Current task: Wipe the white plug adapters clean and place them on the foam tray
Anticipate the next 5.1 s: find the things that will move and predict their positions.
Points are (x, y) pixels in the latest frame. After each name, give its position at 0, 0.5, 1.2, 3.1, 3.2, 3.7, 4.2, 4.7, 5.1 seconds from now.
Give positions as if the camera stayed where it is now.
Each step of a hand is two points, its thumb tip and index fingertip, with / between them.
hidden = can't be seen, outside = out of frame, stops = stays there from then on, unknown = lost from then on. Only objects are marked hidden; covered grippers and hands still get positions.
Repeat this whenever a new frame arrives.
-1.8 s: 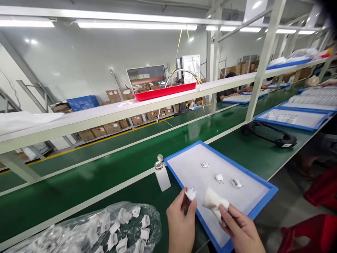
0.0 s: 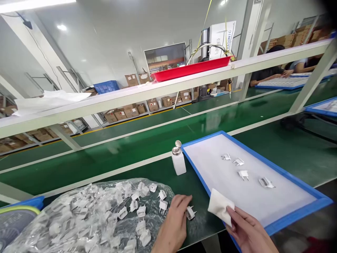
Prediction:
white wiping cloth: (220, 206) (205, 182) (207, 180) (219, 249) (221, 251) (225, 252) (203, 235) (207, 203) (198, 166)
left hand: (184, 211)/(194, 200) (184, 166)/(171, 154) (184, 166)/(178, 156) (214, 238)/(213, 232) (217, 241)/(218, 235) (216, 242)/(218, 234) (196, 215)/(196, 217) (184, 179)/(170, 170) (184, 158)/(180, 155)
right hand: (227, 209)/(227, 210) (210, 181)/(207, 178) (214, 177)/(204, 174) (222, 239)/(218, 245) (220, 235)/(218, 237) (230, 217)/(217, 220) unknown

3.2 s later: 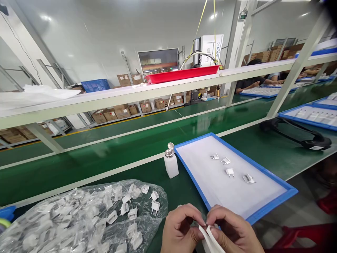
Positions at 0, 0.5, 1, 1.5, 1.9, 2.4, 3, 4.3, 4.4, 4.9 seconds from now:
white wiping cloth: (211, 241) (214, 243) (194, 230) (198, 200) (190, 166) (187, 160) (184, 160) (184, 161) (185, 161) (189, 171)
white dispenser bottle with metal cap: (171, 164) (171, 164) (171, 164) (171, 164) (172, 162) (166, 157) (162, 153) (168, 154) (165, 156) (161, 159)
left hand: (207, 232)/(208, 227) (206, 233)/(207, 227) (188, 211)/(188, 213) (176, 179)/(163, 171) (176, 159)/(173, 156) (172, 161)/(170, 153) (170, 156)/(169, 147) (173, 156)/(169, 153) (171, 154)/(167, 151) (164, 152)/(162, 151)
right hand: (209, 227)/(207, 230) (218, 211)/(207, 214) unknown

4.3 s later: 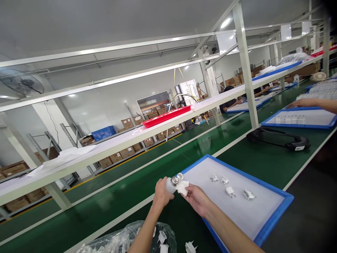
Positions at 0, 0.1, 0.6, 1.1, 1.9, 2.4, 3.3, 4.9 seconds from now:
white wiping cloth: (183, 188) (183, 188) (187, 197) (194, 219) outside outside (196, 251) hidden
white dispenser bottle with metal cap: (171, 186) (168, 188) (166, 192) stops
white plug adapter: (190, 247) (190, 247) (190, 247) (190, 247) outside outside outside (221, 199)
left hand: (173, 186)/(170, 183) (172, 184)/(168, 182) (167, 184)/(165, 184) (170, 207)/(164, 194) outside/(194, 243) outside/(192, 246) outside/(189, 250) (227, 206)/(211, 187)
right hand: (184, 179)/(181, 180) (184, 180)/(182, 181) (188, 194)/(184, 191) (191, 216)/(191, 220) outside/(189, 245) outside/(194, 252) (193, 242)/(188, 248) unknown

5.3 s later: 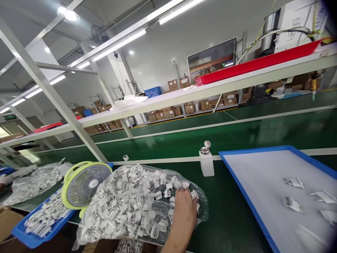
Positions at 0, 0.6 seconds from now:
white plug adapter: (206, 210) (230, 222)

